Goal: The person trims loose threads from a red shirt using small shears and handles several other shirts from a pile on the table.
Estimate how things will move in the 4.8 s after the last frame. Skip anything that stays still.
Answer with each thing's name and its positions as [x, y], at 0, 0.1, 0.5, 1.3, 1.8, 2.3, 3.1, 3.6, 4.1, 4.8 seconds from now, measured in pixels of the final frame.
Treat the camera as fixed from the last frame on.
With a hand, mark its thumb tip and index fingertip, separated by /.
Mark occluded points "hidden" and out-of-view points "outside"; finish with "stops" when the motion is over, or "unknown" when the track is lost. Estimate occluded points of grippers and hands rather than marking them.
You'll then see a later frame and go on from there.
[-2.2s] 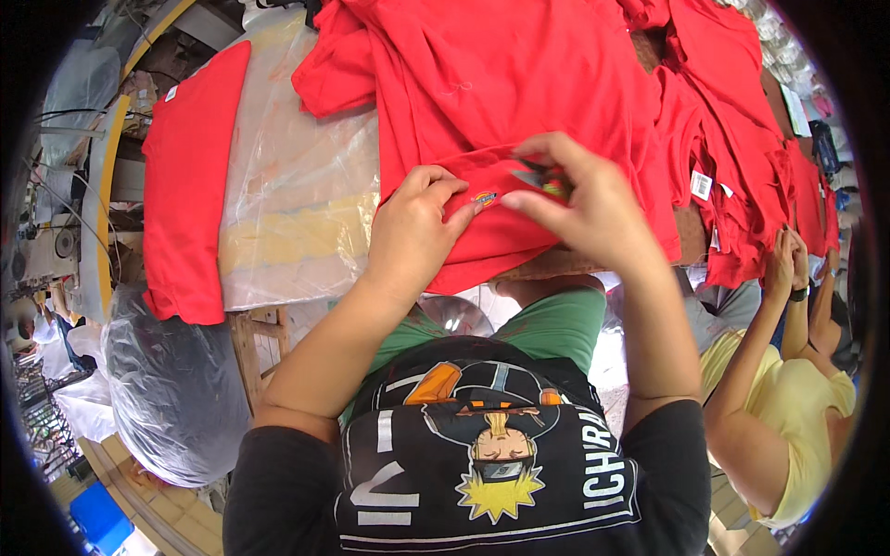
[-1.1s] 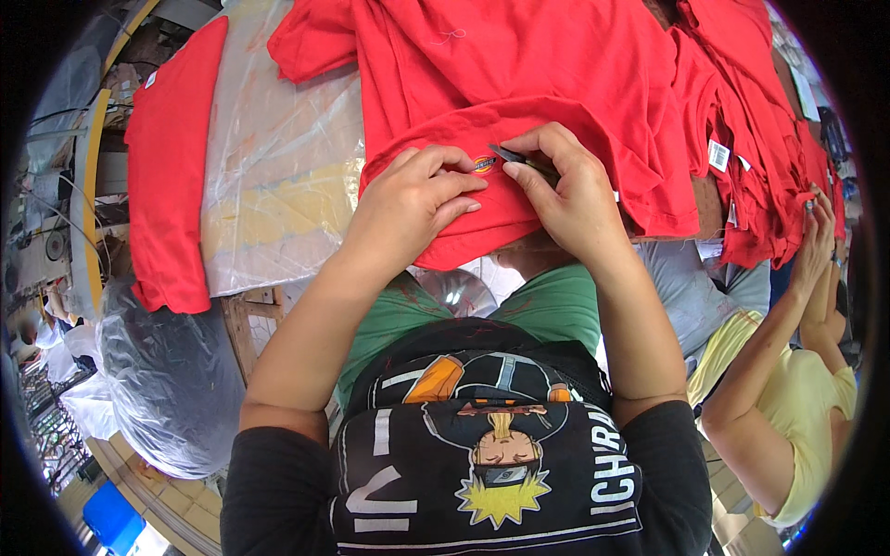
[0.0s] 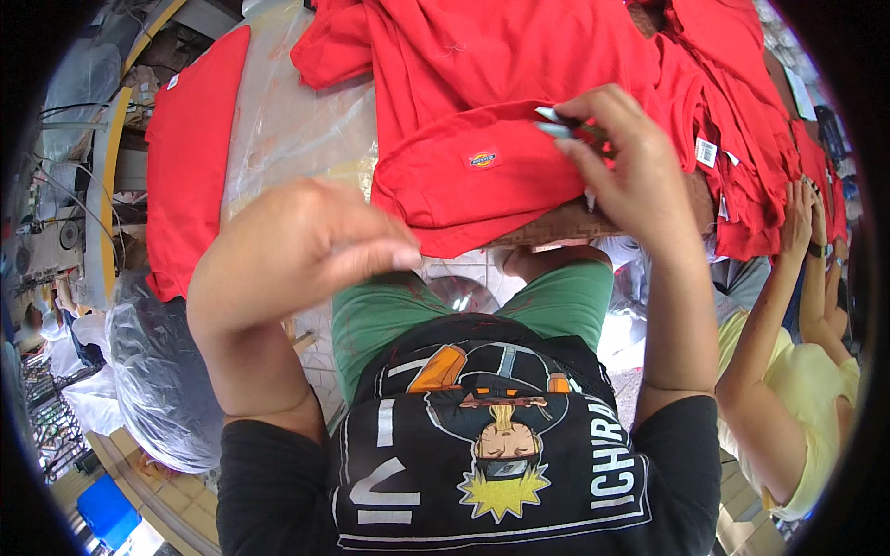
red sleeveless shirt: [501, 111] [501, 111] [456, 76] [342, 26] [399, 36] [433, 110] [433, 123] [455, 91] [435, 83] [460, 132]
small thread snips: [573, 131] [622, 114] hidden [769, 74] [704, 37] [621, 147] [551, 221] [665, 167] [605, 146] [630, 201]
left hand: [397, 264]/[405, 240] [423, 203]/[426, 173] [120, 159]/[125, 130] [361, 147]/[334, 116] [209, 190]/[208, 166] [524, 179]/[518, 146] [507, 218]/[511, 204] [522, 192]/[516, 195] [537, 153]/[551, 145] [559, 217]/[571, 187]
right hand: [573, 139]/[569, 115] [618, 127]/[620, 96] unknown

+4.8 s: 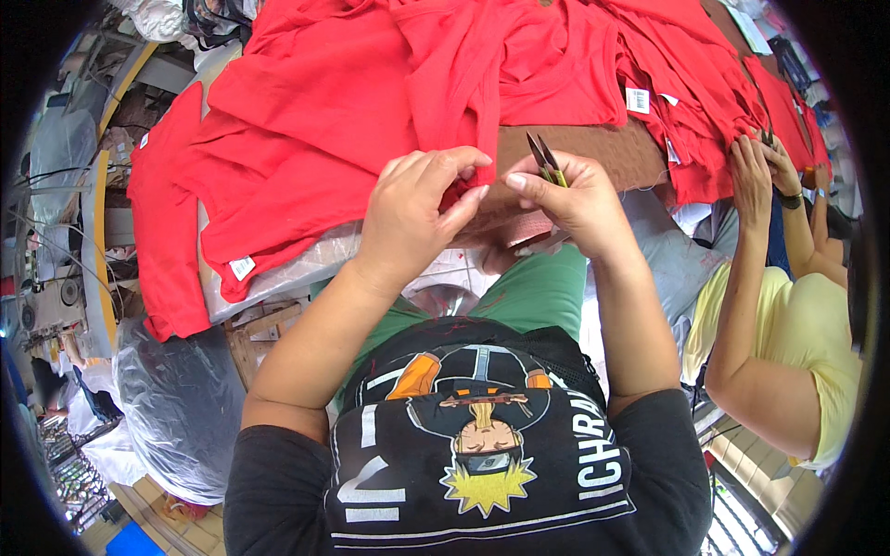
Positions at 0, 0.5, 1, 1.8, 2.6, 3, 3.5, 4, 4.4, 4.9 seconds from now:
red sleeveless shirt: [355, 139] [348, 139] [345, 145] [352, 136] [337, 125] [337, 132] [326, 119] [362, 108] [382, 32] [417, 120]
small thread snips: [548, 164] [563, 109] [515, 188] [620, 114] [531, 141] [529, 144] [562, 125] [707, 38] [755, 21] [679, 65]
left hand: [479, 196]/[480, 164] [476, 170]/[476, 170] [466, 169]/[475, 177] [473, 211]/[481, 198] [414, 167]/[426, 148] [440, 177]/[455, 173] [472, 104]/[464, 61] [465, 68]/[427, 37] [258, 55]/[205, 1] [401, 217]/[393, 161]
right hand: [507, 178]/[502, 177] [554, 121]/[542, 117] [515, 201]/[521, 182] [611, 122]/[613, 100] [490, 163]/[481, 154] [499, 153]/[509, 133] [530, 115]/[532, 108] outside/[693, 33] unknown

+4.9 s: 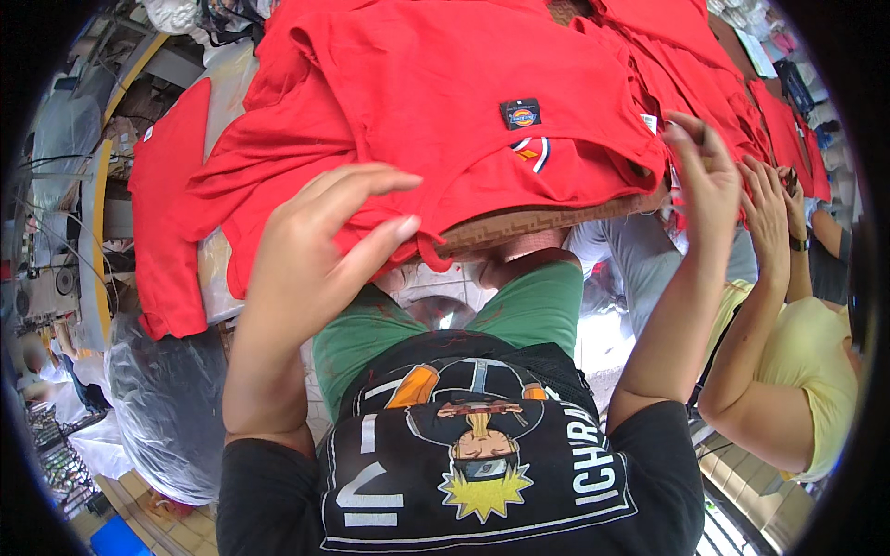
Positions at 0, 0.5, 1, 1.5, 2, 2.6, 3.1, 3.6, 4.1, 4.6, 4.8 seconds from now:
red sleeveless shirt: [431, 139] [397, 138] [452, 154] [471, 168] [489, 160] [385, 169] [371, 138] [381, 144] [411, 155] [385, 160] [359, 178]
small thread snips: [689, 92] [604, 144] [607, 139] [579, 135] [622, 122] [626, 96] [475, 164] [515, 168] [714, 134] [474, 143] [499, 146]
left hand: [410, 236]/[405, 179] [516, 119]/[496, 110] [517, 82]/[501, 87] [556, 91]/[545, 96] [422, 346]/[435, 220] [368, 159]/[359, 143] [430, 161]/[434, 140] [412, 168]/[420, 156] [367, 160]/[367, 111] [364, 107]/[363, 86] [386, 90]/[399, 104]
right hand: [670, 131]/[666, 117] [581, 138]/[589, 129] [589, 135]/[599, 118] [570, 140]/[575, 126] [608, 129]/[621, 104] [603, 82]/[608, 69] [477, 161]/[449, 128] [475, 189]/[464, 177] [692, 128]/[684, 114] [448, 142]/[444, 109] [442, 134]/[462, 88]

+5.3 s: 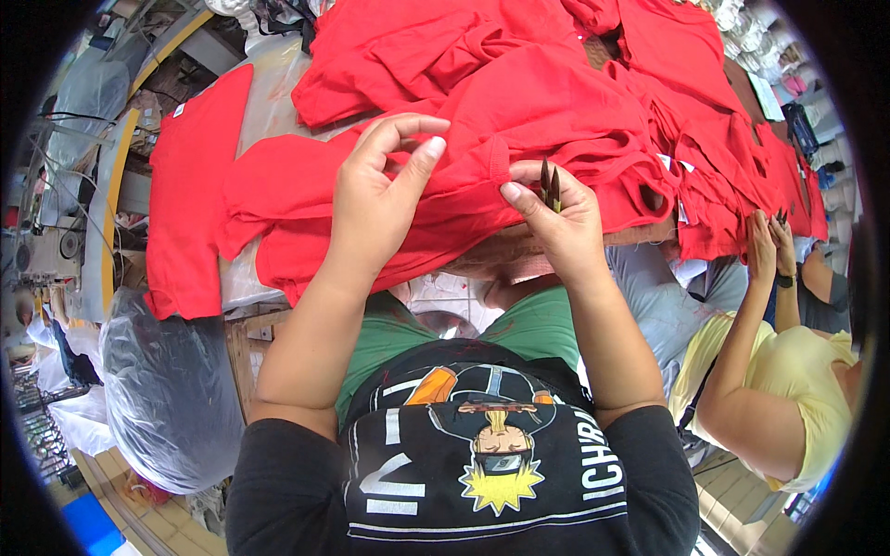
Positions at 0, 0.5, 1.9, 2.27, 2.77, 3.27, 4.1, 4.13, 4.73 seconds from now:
red sleeveless shirt: [452, 188] [416, 159] [361, 185] [361, 194] [358, 194] [360, 186] [361, 187] [362, 187] [366, 196]
small thread snips: [551, 189] [547, 189] [521, 200] [522, 201] [525, 197] [512, 211] [521, 207] [523, 211] [531, 221]
left hand: [441, 142]/[448, 134] [465, 196]/[465, 171] [467, 203]/[461, 167] [461, 210]/[467, 179] [464, 209]/[469, 182] [452, 193]/[448, 181] [463, 196]/[463, 181] [462, 195]/[461, 181] [455, 206]/[464, 174]
right hand: [503, 192]/[504, 176] [500, 193]/[500, 178] [476, 195]/[482, 187] [480, 195]/[485, 185] [485, 196]/[482, 195] [475, 210]/[478, 203] [486, 211]/[482, 201] [486, 212]/[482, 200] [484, 213]/[489, 193]

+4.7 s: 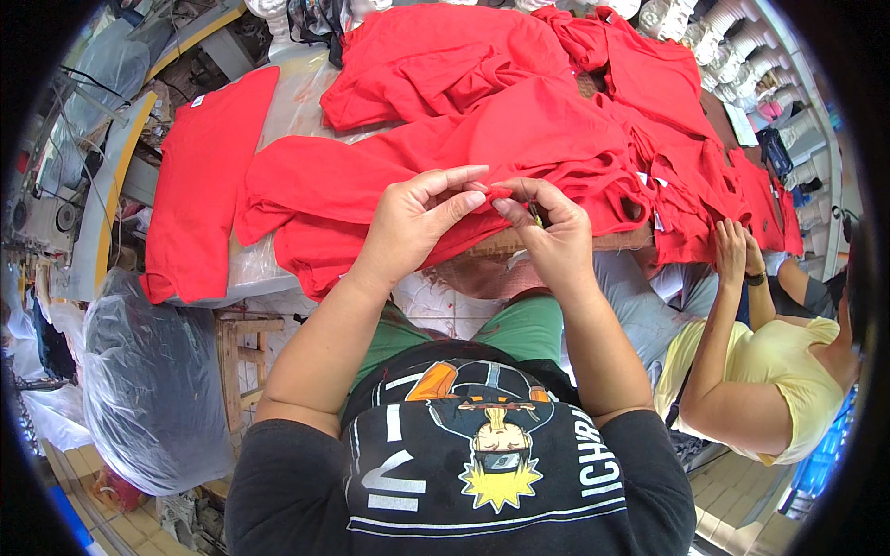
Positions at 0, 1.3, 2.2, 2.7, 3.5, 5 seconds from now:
red sleeveless shirt: [424, 164] [413, 166] [454, 175] [472, 172] [457, 162] [467, 167]
small thread snips: [535, 213] [515, 201] [543, 222] [541, 205] [595, 160] [653, 200]
left hand: [477, 195]/[483, 172] [479, 203]/[483, 196] [488, 246]/[468, 236] [461, 168]/[451, 149] [488, 199]/[497, 165] [391, 186]/[392, 184]
right hand: [497, 205]/[502, 190] [523, 215]/[521, 194] [544, 235]/[534, 193] [518, 213]/[524, 199] [557, 144]/[572, 156] [640, 185]/[641, 177]

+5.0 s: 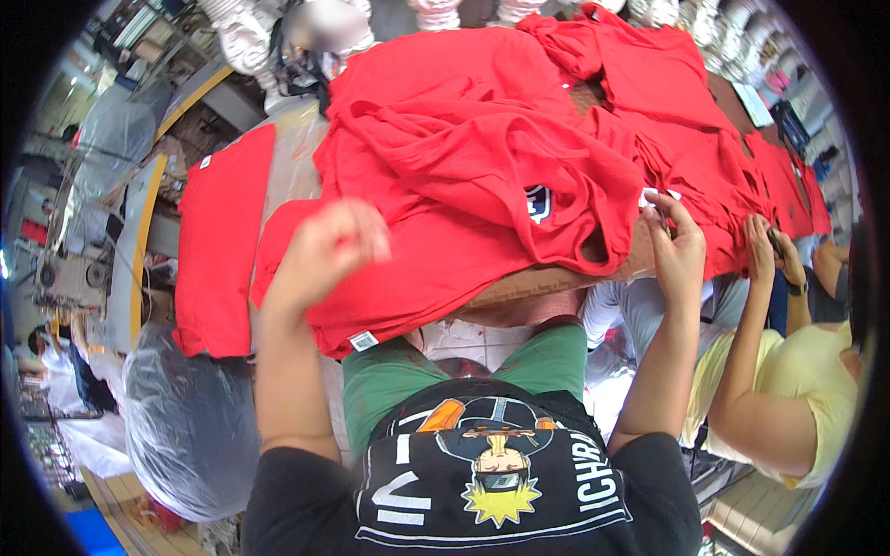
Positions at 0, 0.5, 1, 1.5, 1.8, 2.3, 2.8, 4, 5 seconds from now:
red sleeveless shirt: [452, 222] [475, 205] [391, 143] [411, 185] [407, 186] [393, 155] outside [155, 274] [221, 244]
small thread snips: [663, 221] [636, 240] [664, 90] [667, 95] [669, 100] [791, 206] hidden hidden [406, 229]
left hand: [376, 253]/[379, 250] [441, 189]/[433, 166] [238, 94]/[267, 97] [339, 156]/[334, 153] [202, 158]/[241, 140] [36, 205]/[57, 169] unknown
right hand: [647, 207]/[649, 196] [622, 246]/[629, 250] [632, 72]/[629, 81] [514, 156]/[530, 139] [631, 94]/[651, 98] unknown

